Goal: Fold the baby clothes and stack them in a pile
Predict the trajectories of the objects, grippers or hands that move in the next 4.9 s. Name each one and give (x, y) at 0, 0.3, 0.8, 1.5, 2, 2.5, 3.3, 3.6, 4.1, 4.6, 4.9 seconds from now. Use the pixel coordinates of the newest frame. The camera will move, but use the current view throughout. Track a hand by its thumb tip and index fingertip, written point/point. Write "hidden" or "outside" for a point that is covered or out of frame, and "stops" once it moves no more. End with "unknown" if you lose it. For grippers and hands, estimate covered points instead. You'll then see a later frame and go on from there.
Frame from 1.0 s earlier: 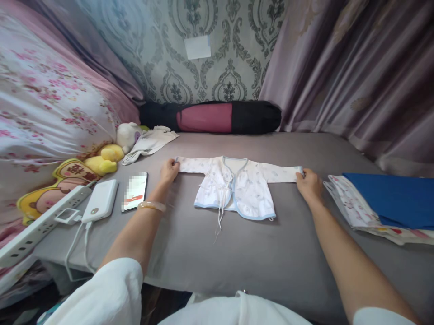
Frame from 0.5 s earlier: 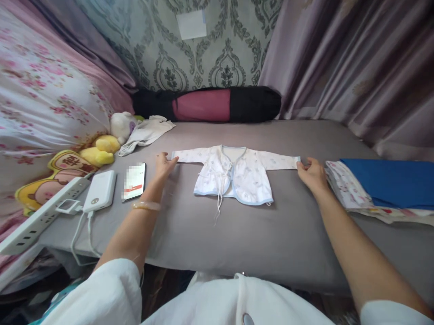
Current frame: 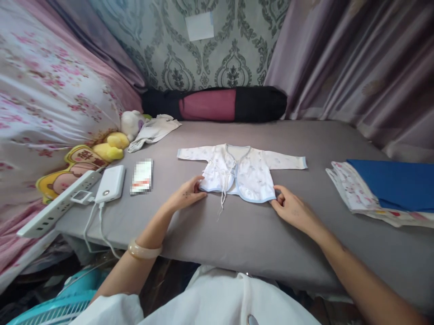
left hand: (205, 193)/(205, 180) (202, 188)/(205, 180) (197, 186)/(200, 184) (233, 186)/(232, 183) (230, 182)/(230, 185) (234, 180)/(235, 183) (230, 180)/(234, 169) (232, 181)/(233, 178) (221, 175)/(224, 172) (227, 178)/(221, 168) (228, 172)/(226, 171)
right hand: (273, 200)/(272, 190) (269, 196)/(268, 186) (274, 196)/(272, 187) (255, 196)/(251, 199) (241, 186)/(239, 188) (241, 171)/(238, 172) (249, 186)/(252, 173) (253, 183)/(253, 189) (233, 156)/(234, 158) (238, 152)/(236, 156) (242, 154)/(238, 155)

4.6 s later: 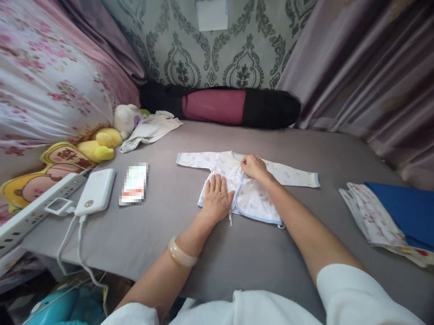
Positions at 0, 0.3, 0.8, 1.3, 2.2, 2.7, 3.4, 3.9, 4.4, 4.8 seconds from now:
left hand: (232, 192)/(225, 179) (235, 187)/(231, 185) (236, 194)/(234, 197) (236, 199)/(241, 192) (145, 189)/(136, 183) (171, 184)/(166, 179) (248, 200)/(246, 185) (250, 198)/(246, 187) (249, 197)/(244, 182) (249, 192)/(242, 180)
right hand: (245, 162)/(243, 165) (249, 165)/(245, 165) (252, 166)/(247, 165) (242, 179)/(245, 169) unknown

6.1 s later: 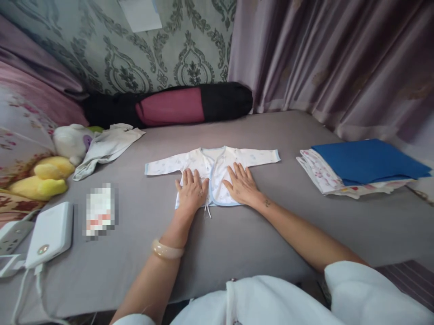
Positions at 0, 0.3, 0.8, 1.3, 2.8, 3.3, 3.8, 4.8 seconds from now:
left hand: (206, 180)/(196, 171) (203, 176)/(194, 170) (204, 173)/(198, 171) (234, 171)/(236, 161) (242, 164)/(237, 153) (244, 164)/(238, 152) (237, 166)/(237, 155) (204, 168)/(207, 154)

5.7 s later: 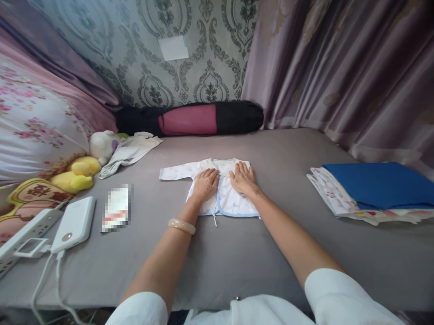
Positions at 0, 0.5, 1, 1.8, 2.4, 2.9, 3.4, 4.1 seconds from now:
left hand: (218, 177)/(220, 172) (218, 177)/(219, 172) (215, 176)/(215, 174) (208, 173)/(211, 169) (196, 171)/(195, 166) (171, 173)/(171, 166) (165, 174)/(161, 174) unknown
right hand: (232, 172)/(238, 164) (232, 167)/(238, 160) (227, 166)/(236, 160) (211, 170)/(213, 161) (199, 170)/(204, 162) (198, 171)/(202, 162) unknown

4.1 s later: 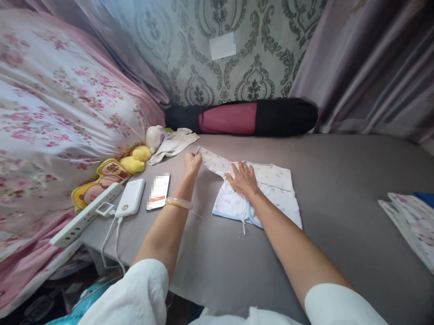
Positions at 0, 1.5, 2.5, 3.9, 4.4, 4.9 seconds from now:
right hand: (227, 174)/(232, 164) (268, 160)/(256, 158) (261, 174)/(258, 166) (262, 178)/(264, 169) (255, 196)/(257, 182) (253, 211)/(254, 195)

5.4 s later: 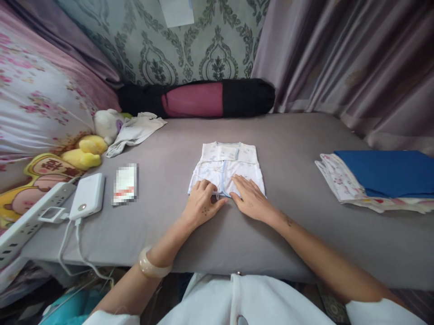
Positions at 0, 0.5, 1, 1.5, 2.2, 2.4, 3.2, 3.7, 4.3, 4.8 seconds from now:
left hand: (226, 199)/(218, 192) (215, 189)/(215, 191) (230, 187)/(228, 174) (229, 187)/(227, 175) (201, 171)/(205, 166) (188, 170)/(192, 165) (199, 182)/(194, 181) (200, 181)/(198, 182) (195, 177)/(193, 179) (193, 160)/(196, 157)
right hand: (232, 192)/(230, 178) (253, 178)/(249, 169) (241, 192)/(238, 178) (251, 180)/(251, 170) (259, 177)/(256, 171) (262, 177)/(261, 174) (260, 185)/(260, 183) (258, 186)/(257, 189) (270, 183)/(263, 185) (257, 183)/(257, 163)

